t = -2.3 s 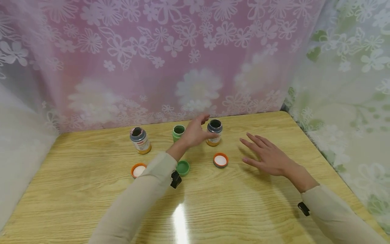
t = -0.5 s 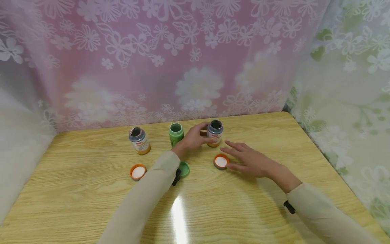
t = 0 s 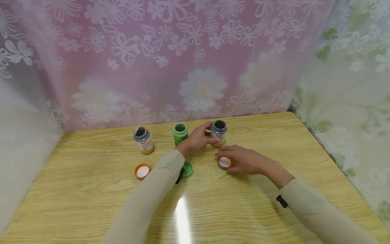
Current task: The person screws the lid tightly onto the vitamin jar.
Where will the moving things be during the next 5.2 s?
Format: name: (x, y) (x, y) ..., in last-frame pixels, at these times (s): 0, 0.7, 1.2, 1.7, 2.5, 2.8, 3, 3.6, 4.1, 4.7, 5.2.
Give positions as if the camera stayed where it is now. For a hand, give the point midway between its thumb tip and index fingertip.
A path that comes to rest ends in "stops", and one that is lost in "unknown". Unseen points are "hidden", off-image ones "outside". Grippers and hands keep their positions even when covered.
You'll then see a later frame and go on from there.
gray lid with orange and white interior: (225, 162) (224, 162) (225, 162) (229, 161) (241, 134) (239, 124) (237, 120) (227, 114) (223, 116) (221, 120) (221, 121)
right hand: (225, 163) (226, 166) (227, 166) (230, 164) (241, 138) (238, 127) (236, 123) (226, 118) (227, 118) (222, 120) (223, 122)

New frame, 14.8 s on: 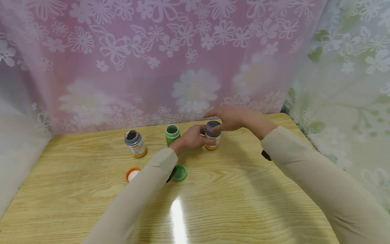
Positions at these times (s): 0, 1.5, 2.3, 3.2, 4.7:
left hand: (219, 137) (219, 138) (218, 138) (219, 139) (208, 120)

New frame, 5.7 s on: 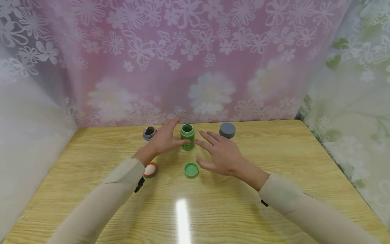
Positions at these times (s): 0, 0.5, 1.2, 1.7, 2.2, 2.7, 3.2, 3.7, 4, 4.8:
green lid: (191, 170) (191, 170) (191, 170) (191, 170) (191, 170) (191, 170) (189, 171) (188, 172) (188, 171) (191, 148)
left hand: (190, 128) (189, 138) (192, 138) stops
right hand: (200, 149) (195, 161) unknown

